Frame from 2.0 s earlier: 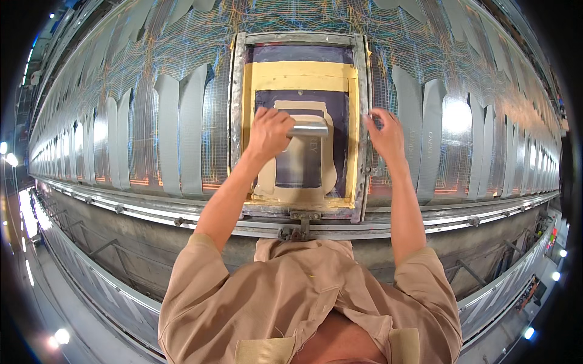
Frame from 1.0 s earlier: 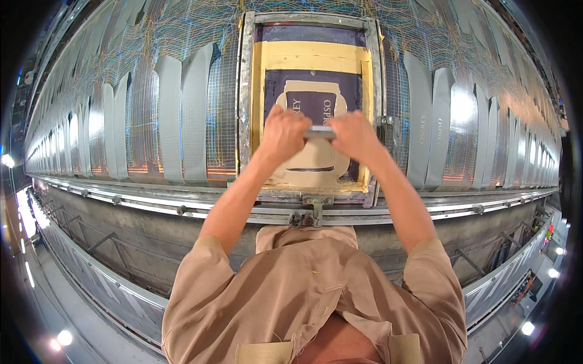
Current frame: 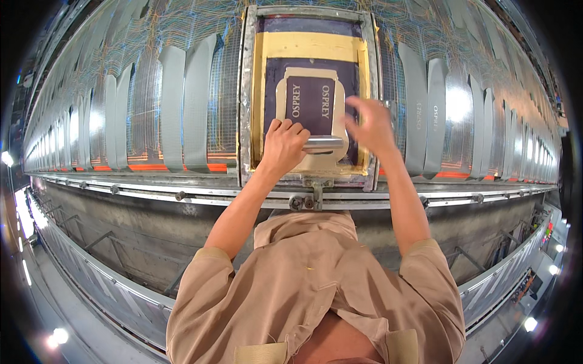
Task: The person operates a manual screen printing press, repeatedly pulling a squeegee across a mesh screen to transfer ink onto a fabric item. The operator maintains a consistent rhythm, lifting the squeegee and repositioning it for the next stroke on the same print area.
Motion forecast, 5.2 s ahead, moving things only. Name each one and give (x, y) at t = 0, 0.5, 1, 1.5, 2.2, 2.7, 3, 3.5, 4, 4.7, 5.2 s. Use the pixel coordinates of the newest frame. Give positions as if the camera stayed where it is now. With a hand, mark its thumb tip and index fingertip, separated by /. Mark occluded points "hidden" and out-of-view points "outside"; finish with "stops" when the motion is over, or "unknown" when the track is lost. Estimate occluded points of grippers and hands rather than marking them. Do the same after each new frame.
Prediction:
metal-handled squeegee: (315, 144) (317, 141) (197, 157) (196, 137) (200, 103) (201, 96) (203, 75) (200, 146) (203, 149) (129, 161) (129, 118)
metal-framed printing screen: (311, 98) (315, 88) (209, 99) (213, 102) (206, 99) (206, 99) (206, 99) (206, 99) (227, 96) (142, 109) (128, 111)
left hand: (297, 146)/(303, 140) (295, 141)/(302, 135) (186, 160)/(188, 154) (183, 140)/(187, 133) (196, 109)/(191, 102) (195, 101)/(191, 94) (197, 84)/(193, 76) (191, 150)/(189, 146) (191, 151)/(192, 143) (125, 165)/(124, 158) (123, 122)/(123, 117)
right hand: (343, 117)/(352, 102) (398, 87)/(399, 96) (270, 86)/(278, 92) (270, 90)/(279, 93) (214, 107)/(213, 100) (215, 99)/(215, 93) (214, 82)/(216, 76) (206, 153)/(209, 140) (282, 82)/(290, 89) (170, 96)/(179, 100) (138, 98)/(148, 93)

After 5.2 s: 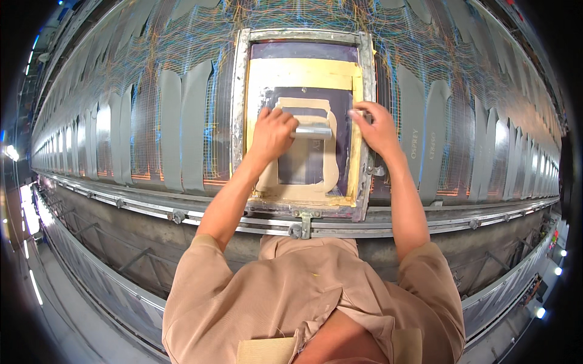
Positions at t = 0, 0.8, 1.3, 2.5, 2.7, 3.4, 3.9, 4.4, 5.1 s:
metal-handled squeegee: (304, 131) (306, 174) (309, 94) (277, 178) (210, 168) (195, 154) (198, 101) (198, 159) (200, 126)
metal-framed printing screen: (302, 123) (302, 123) (302, 123) (280, 114) (219, 117) (208, 123) stops
left hand: (287, 134)/(293, 127) (291, 174)/(293, 167) (300, 103)/(293, 95) (259, 181)/(261, 172) (203, 171)/(204, 164) (185, 157)/(185, 151) (192, 111)/(191, 104) (189, 163)/(189, 155) (192, 134)/(191, 127)
right hand: (354, 114)/(360, 110) (321, 176)/(320, 167) (325, 105)/(324, 97) (357, 116)/(359, 122) (288, 109)/(294, 112) (258, 114)/(268, 111) (208, 109)/(208, 101) (210, 163)/(208, 154) (210, 133)/(208, 125)

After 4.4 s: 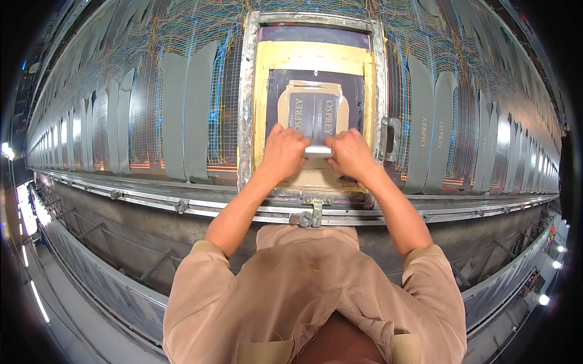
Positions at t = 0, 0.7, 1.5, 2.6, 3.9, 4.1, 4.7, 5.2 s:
metal-handled squeegee: (316, 151) (318, 113) (308, 173) (193, 131) (197, 84) (197, 86) (195, 157) (166, 159)
metal-framed printing screen: (312, 108) (312, 108) (310, 112) (202, 110) (202, 110) (202, 110) (202, 110) (179, 107)
left hand: (300, 155)/(304, 145) (306, 121)/(305, 113) (291, 177)/(296, 168) (183, 137)/(185, 128) (191, 95)/(189, 88) (192, 96)/(189, 90) (187, 161)/(187, 151) (157, 163)/(159, 155)
right hand: (330, 157)/(330, 146) (331, 123)/(330, 114) (395, 111)/(392, 120) (246, 93)/(258, 91) (208, 91)/(210, 84) (208, 92)/(208, 86) (257, 103)/(270, 100) (224, 99)/(232, 104)

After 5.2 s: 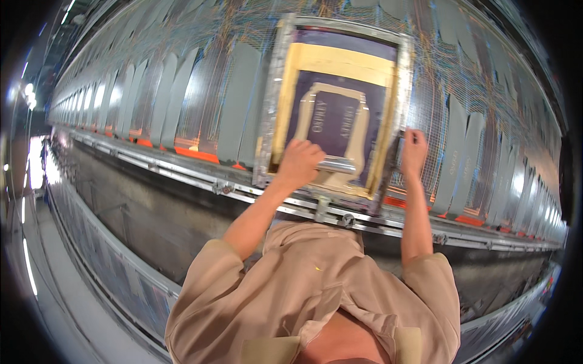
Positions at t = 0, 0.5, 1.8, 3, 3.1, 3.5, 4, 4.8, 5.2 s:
metal-handled squeegee: (330, 165) (235, 162) (248, 146) (247, 146) (248, 147) (230, 149) (164, 143) (177, 88) (167, 139)
metal-framed printing screen: (335, 113) (259, 101) (259, 104) (259, 104) (259, 104) (248, 102) (185, 98) stops
left hand: (311, 166)/(320, 158) (225, 164)/(230, 156) (237, 145)/(240, 139) (236, 150)/(237, 143) (237, 150)/(239, 142) (219, 151)/(222, 141) (158, 146)/(159, 140) (170, 91)/(173, 87) (161, 143)/(161, 134)
right hand: (406, 128)/(405, 133) (320, 105)/(324, 111) (263, 146)/(260, 140) (270, 125)/(281, 114) (310, 106)/(324, 105) (315, 97)/(322, 108) (223, 94)/(229, 102) (274, 168)/(282, 163) (315, 201)/(323, 198)

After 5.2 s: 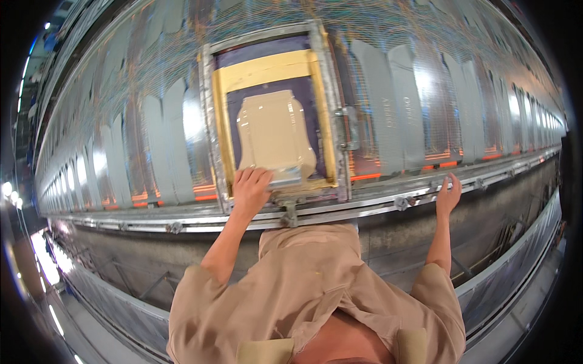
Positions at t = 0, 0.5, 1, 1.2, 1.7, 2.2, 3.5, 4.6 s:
metal-handled squeegee: (278, 178) (248, 191) (247, 191) (248, 193) (248, 196) (248, 196) (273, 168) (271, 142)
left hand: (266, 187)/(269, 174) (241, 204)/(247, 185) (245, 203)/(245, 186) (246, 204)/(246, 187) (244, 206)/(246, 189) (244, 206)/(246, 188) (263, 167)/(268, 163) (261, 147)/(259, 141)
right hand: (445, 178)/(448, 173) (440, 183)/(440, 182) (444, 188)/(442, 188) (443, 188)/(442, 188) (444, 188)/(442, 188) (445, 187)/(442, 188) (428, 172)/(428, 173) (308, 144)/(306, 124)

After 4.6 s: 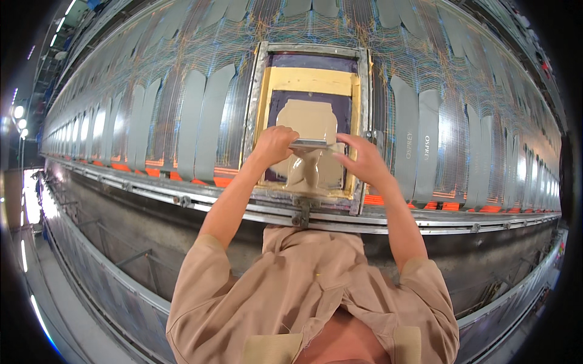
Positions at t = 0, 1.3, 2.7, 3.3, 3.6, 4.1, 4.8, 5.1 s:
metal-handled squeegee: (303, 145) (310, 149) (295, 171) (198, 177) (201, 167) (206, 103) (206, 158) (212, 104)
metal-framed printing screen: (309, 125) (309, 125) (304, 126) (222, 122) (225, 124) (213, 120) stops
left hand: (293, 147)/(293, 141) (298, 148)/(298, 144) (280, 174)/(285, 165) (189, 177)/(191, 172) (190, 168)/(193, 163) (203, 111)/(201, 103) (197, 158)/(197, 153) (204, 108)/(203, 103)
right hand: (339, 154)/(341, 136) (322, 155)/(321, 147) (378, 124)/(377, 133) (271, 117)/(276, 126) (272, 118)/(279, 127) (208, 108)/(215, 100) (214, 164)/(214, 155) (221, 110)/(223, 103)

